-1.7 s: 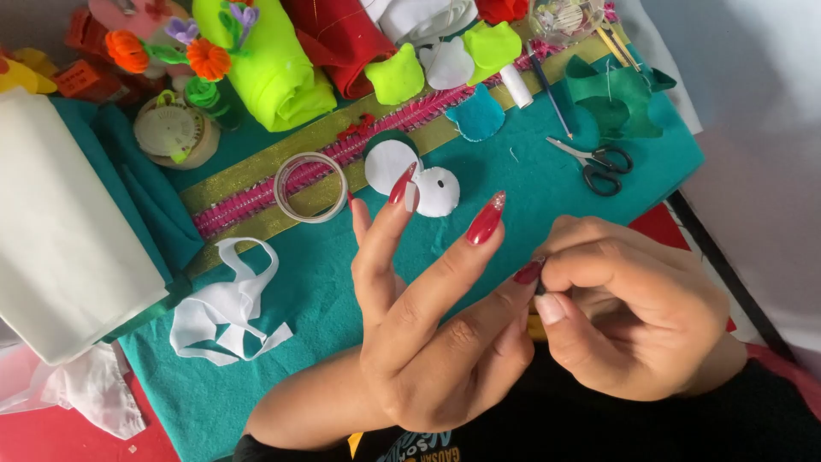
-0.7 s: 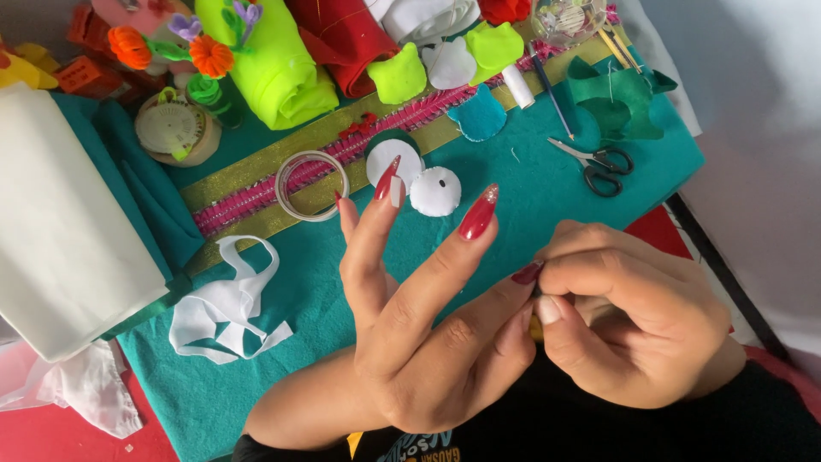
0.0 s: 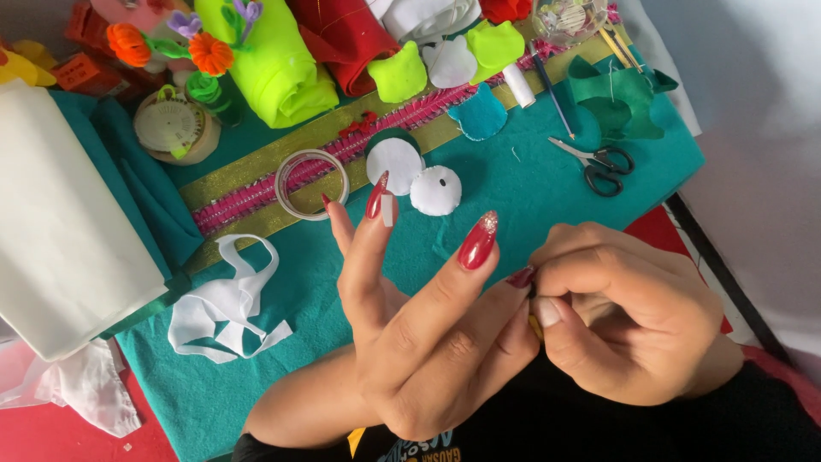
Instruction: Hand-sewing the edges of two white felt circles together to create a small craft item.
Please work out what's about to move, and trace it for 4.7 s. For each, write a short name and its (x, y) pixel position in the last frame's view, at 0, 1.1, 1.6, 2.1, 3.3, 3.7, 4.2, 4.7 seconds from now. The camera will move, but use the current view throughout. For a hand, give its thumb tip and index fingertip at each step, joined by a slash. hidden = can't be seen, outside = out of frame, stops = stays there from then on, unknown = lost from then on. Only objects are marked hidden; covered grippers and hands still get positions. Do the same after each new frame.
left hand: (518, 300)/(527, 295) (526, 304)/(525, 307) (519, 298)/(526, 281) (522, 294)/(532, 300) (513, 306)/(529, 296) (516, 312)/(527, 302) (520, 314)/(531, 311) (514, 312)/(521, 302)

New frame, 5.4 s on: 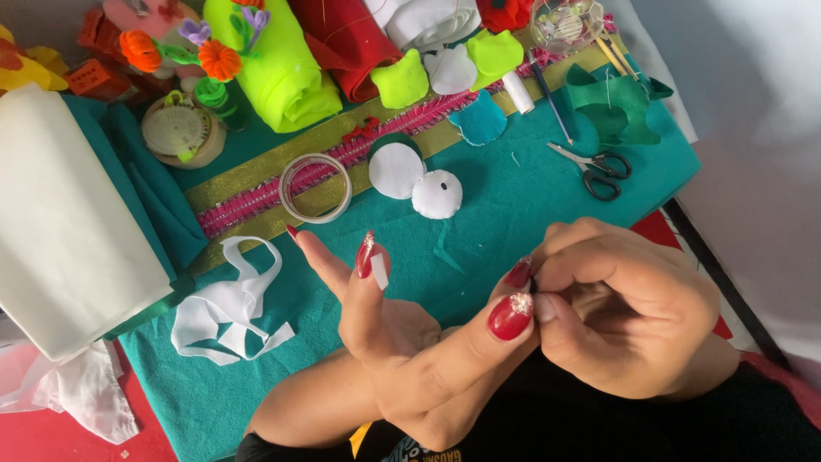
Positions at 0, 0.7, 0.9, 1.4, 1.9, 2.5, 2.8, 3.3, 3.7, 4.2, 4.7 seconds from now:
small black felt eye: (534, 285) (541, 292) (540, 293) (537, 290) (539, 292) (509, 273) (494, 230) (523, 229) (524, 231) (496, 222) (490, 223)
left hand: (521, 305)/(518, 315) (528, 306)/(528, 293) (524, 298)/(528, 293) (527, 297)/(525, 293) (525, 307)/(523, 290) (488, 280)/(509, 270) (480, 230)/(494, 239) (510, 233)/(526, 232) (513, 240)/(521, 236) (486, 231)/(496, 228) (488, 249)/(493, 228)
right hand: (532, 298)/(542, 294) (544, 302)/(544, 301) (544, 305)/(544, 305) (535, 295)/(539, 291) (540, 300)/(542, 300) (553, 281)/(556, 281) (532, 219)/(580, 242) (555, 229)/(548, 213) (536, 224)/(535, 217) (505, 222)/(503, 211) (502, 223)/(499, 215)

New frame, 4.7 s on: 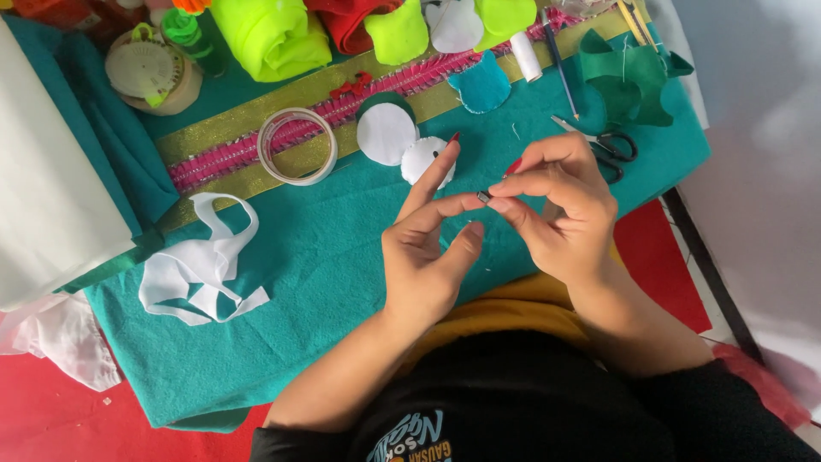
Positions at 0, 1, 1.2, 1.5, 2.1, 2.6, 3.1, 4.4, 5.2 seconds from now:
small black felt eye: (484, 196) (449, 170) (448, 173) (449, 171) (444, 168) (443, 180) (438, 163) (418, 161) (416, 158)
left hand: (479, 224)/(486, 202) (458, 217)/(454, 175) (458, 217)/(455, 174) (458, 223)/(455, 172) (457, 229)/(453, 174) (443, 225)/(443, 184) (440, 176)/(414, 159) (432, 182)/(415, 161) (433, 182)/(412, 158)
right hand: (497, 197)/(495, 188) (458, 167)/(458, 169) (459, 168)/(457, 168) (453, 175)/(457, 166) (454, 174)/(449, 172) (448, 177)/(450, 182) (445, 163)/(441, 164) (422, 155)/(423, 161) (415, 146)/(416, 157)

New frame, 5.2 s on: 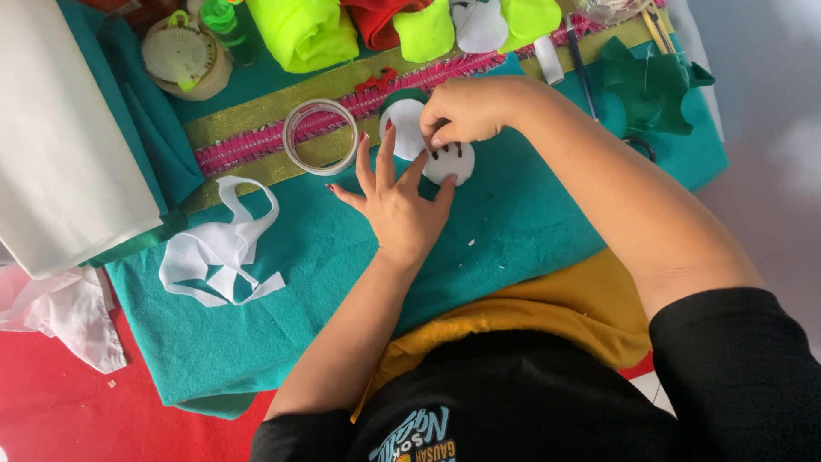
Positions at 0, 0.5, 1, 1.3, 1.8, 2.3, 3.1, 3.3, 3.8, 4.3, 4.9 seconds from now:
right hand: (434, 142)/(434, 153) (441, 142)/(434, 144) (443, 152)/(435, 153) (439, 149)/(438, 157) (442, 152)/(440, 157) (440, 155)/(438, 157) (441, 148)/(443, 149) (440, 150)/(441, 146) (481, 121)/(455, 106) (454, 153)/(455, 151) (445, 152)/(452, 157)

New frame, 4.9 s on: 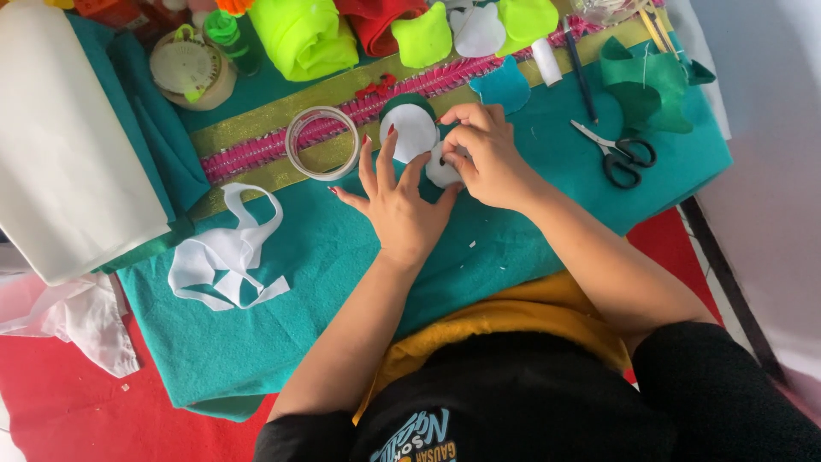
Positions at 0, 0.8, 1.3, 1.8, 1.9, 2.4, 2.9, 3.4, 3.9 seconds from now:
right hand: (446, 155)/(453, 159) (447, 155)/(455, 156) (446, 154)/(451, 152) (476, 155)/(449, 162) (463, 160)/(444, 162) (475, 156)/(435, 143) (489, 148)/(464, 144) (465, 161)/(466, 154) (470, 153)/(470, 153)

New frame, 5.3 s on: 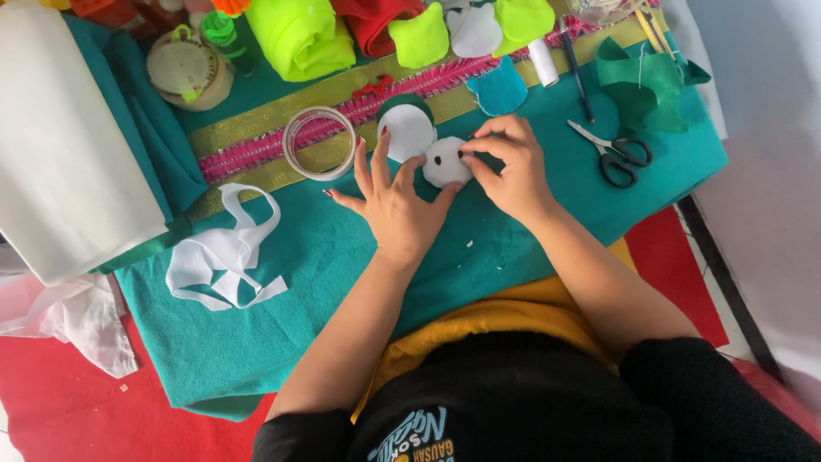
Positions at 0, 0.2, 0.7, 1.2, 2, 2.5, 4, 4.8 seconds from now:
left hand: (455, 180)/(422, 163) (456, 182)/(422, 160) (413, 170)/(435, 150) (421, 166)/(442, 163) (430, 162)/(437, 168) (449, 175)/(433, 146) (467, 196)/(404, 124) (392, 188)/(407, 171)
right hand: (465, 152)/(463, 147) (465, 159)/(463, 140) (437, 171)/(457, 171) (435, 168)/(452, 175) (467, 171)/(476, 183) (567, 123)/(575, 120) (491, 139)/(482, 131) (450, 184)/(450, 190)

